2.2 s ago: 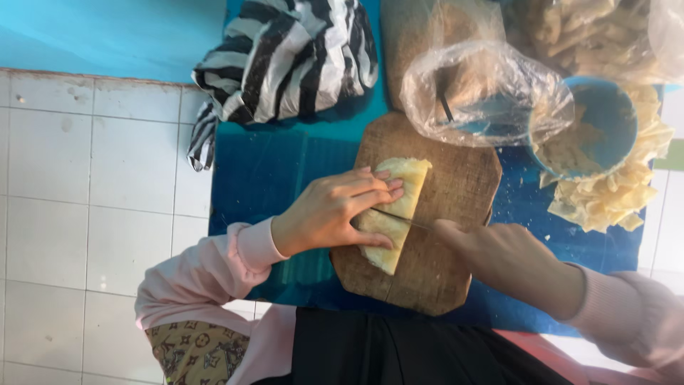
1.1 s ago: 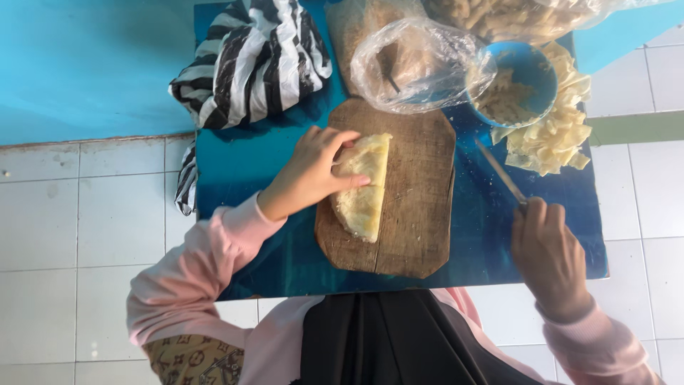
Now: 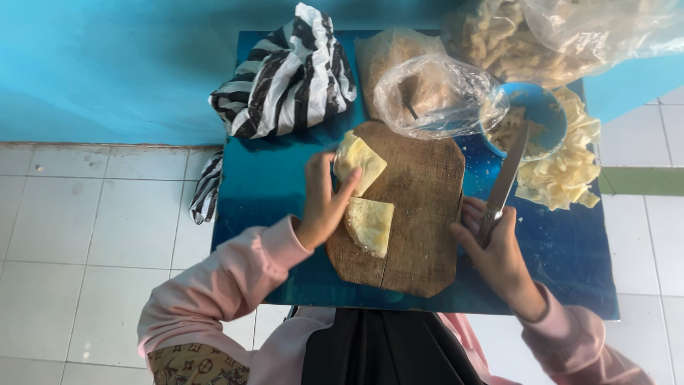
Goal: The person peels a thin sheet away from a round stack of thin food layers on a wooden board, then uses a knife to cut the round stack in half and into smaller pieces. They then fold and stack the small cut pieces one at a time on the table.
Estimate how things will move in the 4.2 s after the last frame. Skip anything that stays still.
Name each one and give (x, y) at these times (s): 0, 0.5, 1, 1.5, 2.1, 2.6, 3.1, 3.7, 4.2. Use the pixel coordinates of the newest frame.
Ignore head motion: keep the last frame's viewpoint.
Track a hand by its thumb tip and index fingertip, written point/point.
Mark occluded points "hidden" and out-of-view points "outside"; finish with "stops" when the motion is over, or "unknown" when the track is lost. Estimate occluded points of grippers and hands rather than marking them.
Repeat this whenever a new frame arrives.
kitchen knife: (502, 187) (471, 196) (417, 158) outside (358, 48) (320, 31) (305, 50) stops
wooden cutting board: (398, 209) (368, 228) (313, 213) (273, 52) (288, 91) stops
thick quarter stack of pastry sheets: (370, 225) (345, 251) (283, 241) (247, 73) (264, 104) (258, 107) stops
quarter stack of pastry sheets: (360, 163) (326, 187) (266, 176) (225, 4) (252, 56) (260, 62) (253, 62) (277, 68) (302, 113)
left hand: (362, 173)/(343, 157) (320, 200)/(312, 178) (256, 183)/(254, 165) (219, 2)/outside (249, 48)/(248, 44) (256, 60)/(255, 51) (252, 63)/(247, 56) (272, 81)/(261, 64) (318, 135)/(297, 120)
right hand: (457, 225)/(482, 211) (435, 240)/(453, 219) (396, 210)/(408, 173) (364, 57)/(384, 20) (355, 100)/(369, 71) (343, 56)/(352, 26) (325, 77)/(337, 56) (303, 57)/(297, 50) (331, 109)/(326, 81)

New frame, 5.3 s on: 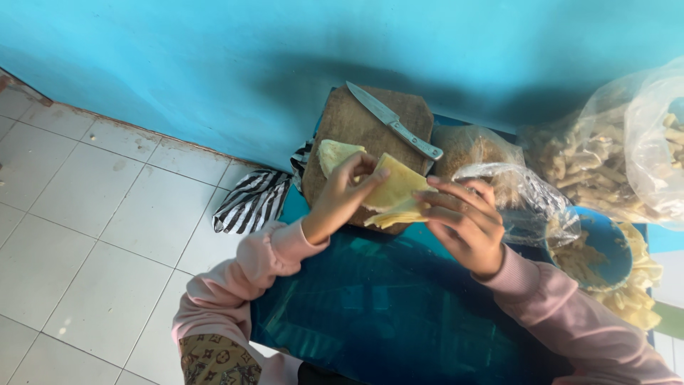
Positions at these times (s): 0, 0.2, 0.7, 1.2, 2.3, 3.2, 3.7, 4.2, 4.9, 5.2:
thin wedge of pastry sheets: (401, 215) (425, 226) (448, 248) (448, 274) (435, 274) (440, 277) (440, 270) (451, 319) (448, 349) (449, 346)
single thin pastry sheet: hidden hidden hidden hidden hidden hidden (477, 263) (505, 260) (465, 256) (463, 255)
left hand: (384, 173)/(382, 172) (392, 176)/(383, 169) (420, 200)/(446, 194) (430, 244)/(472, 263) (427, 280)/(452, 267) (432, 276)/(449, 263) (426, 264)/(443, 250) (438, 310)/(458, 307) (440, 341)/(458, 339) (442, 338)/(461, 336)
right hand: (420, 214)/(429, 211) (448, 229)/(462, 220) (476, 246)/(486, 229) (447, 303)/(463, 288) (434, 293)/(445, 278) (456, 283)/(453, 276) (498, 261)/(493, 258) (523, 249)/(522, 240) (463, 285)/(453, 258) (462, 288)/(449, 261)

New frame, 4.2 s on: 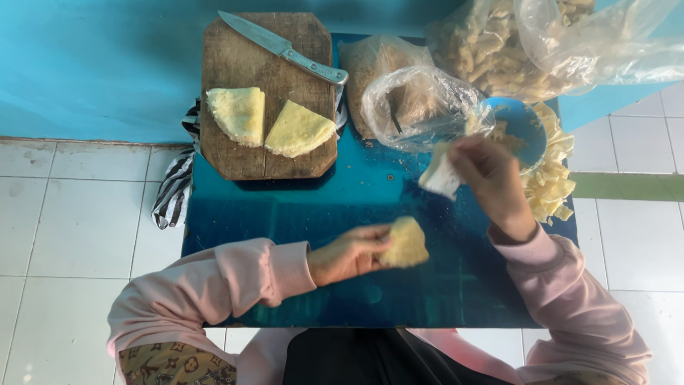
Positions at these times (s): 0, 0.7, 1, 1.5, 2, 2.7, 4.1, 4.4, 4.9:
thin wedge of pastry sheets: (404, 244) (407, 271) (407, 269) (400, 240) (376, 217) (389, 229) (398, 255) (395, 239) (378, 218)
single thin pastry sheet: (441, 173) (402, 180) stops
left hand: (390, 240)/(410, 230) (398, 267)/(415, 259) (397, 264)/(418, 256) (378, 220)/(405, 225) (357, 188)/(393, 199) (387, 240)/(401, 213) (393, 255)/(411, 239) (377, 225)/(405, 219) (359, 197)/(392, 202)
right hand: (456, 158)/(454, 149) (408, 208)/(392, 185) (408, 212)/(390, 189) (390, 214)/(386, 188) (395, 233)/(394, 217) (423, 182)/(417, 180) (400, 220)/(397, 204) (406, 217)/(398, 202) (387, 240)/(386, 225)

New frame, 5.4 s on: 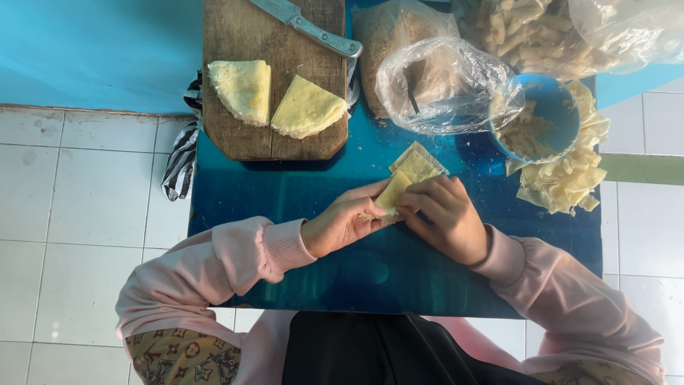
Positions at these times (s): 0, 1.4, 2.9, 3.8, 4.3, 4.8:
thin wedge of pastry sheets: (392, 196) (395, 204) (404, 242) (402, 242) (401, 244) (391, 204)
single thin pastry sheet: hidden (402, 196) (412, 179) (409, 180) (407, 181) (416, 173)
left hand: (380, 206)/(408, 182) (387, 209)/(403, 182) (388, 244)/(414, 226) (387, 243)/(413, 227) (387, 245)/(412, 230) (363, 179)/(399, 185)
right hand: (402, 213)/(403, 202) (411, 197)/(409, 188) (420, 207)/(405, 183) (416, 211)/(404, 189) (397, 211)/(401, 190) (435, 177)/(431, 167)

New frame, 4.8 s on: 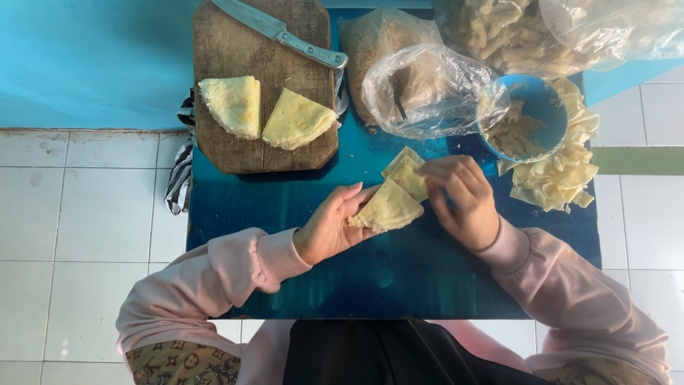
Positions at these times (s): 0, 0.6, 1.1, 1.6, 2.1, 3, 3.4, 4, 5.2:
thin wedge of pastry sheets: (387, 209) (391, 205) (388, 207) (389, 204) (391, 211) (409, 257) (408, 256) (409, 262) (394, 221)
left hand: (358, 185)/(394, 189) (376, 218)/(403, 192) (378, 212)/(401, 189) (378, 212)/(398, 186) (377, 217)/(397, 187) (393, 264)/(420, 242) (392, 260)/(418, 241) (391, 265)/(420, 246) (381, 220)/(402, 205)
right hand: (429, 180)/(424, 170) (399, 217)/(396, 206) (398, 218)/(394, 207) (389, 231)/(392, 210) (423, 179)/(419, 175) (420, 213)/(405, 190) (413, 213)/(404, 192) (401, 212)/(399, 197) (412, 210)/(415, 199)

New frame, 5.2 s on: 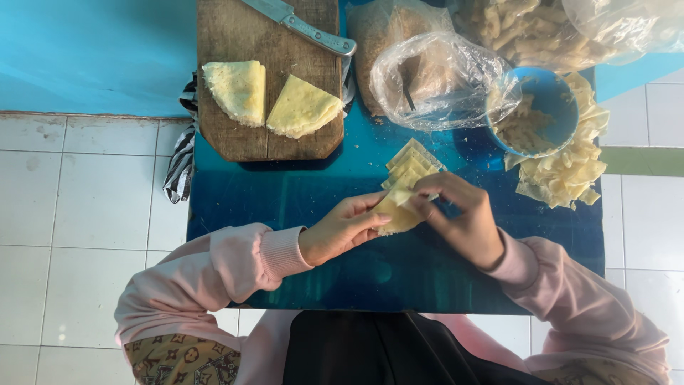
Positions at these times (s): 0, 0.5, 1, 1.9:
thin wedge of pastry sheets: (397, 214) (409, 248) (411, 259) (395, 208)
single thin pastry sheet: (403, 196) (429, 179) (402, 194) (416, 186)
left hand: (384, 213)/(405, 198) (399, 250)/(422, 234) (395, 259)/(423, 245) (377, 197)/(402, 193)
right hand: (415, 204)/(419, 192) (432, 179)/(429, 171) (416, 220)/(403, 198) (427, 198)/(431, 188)

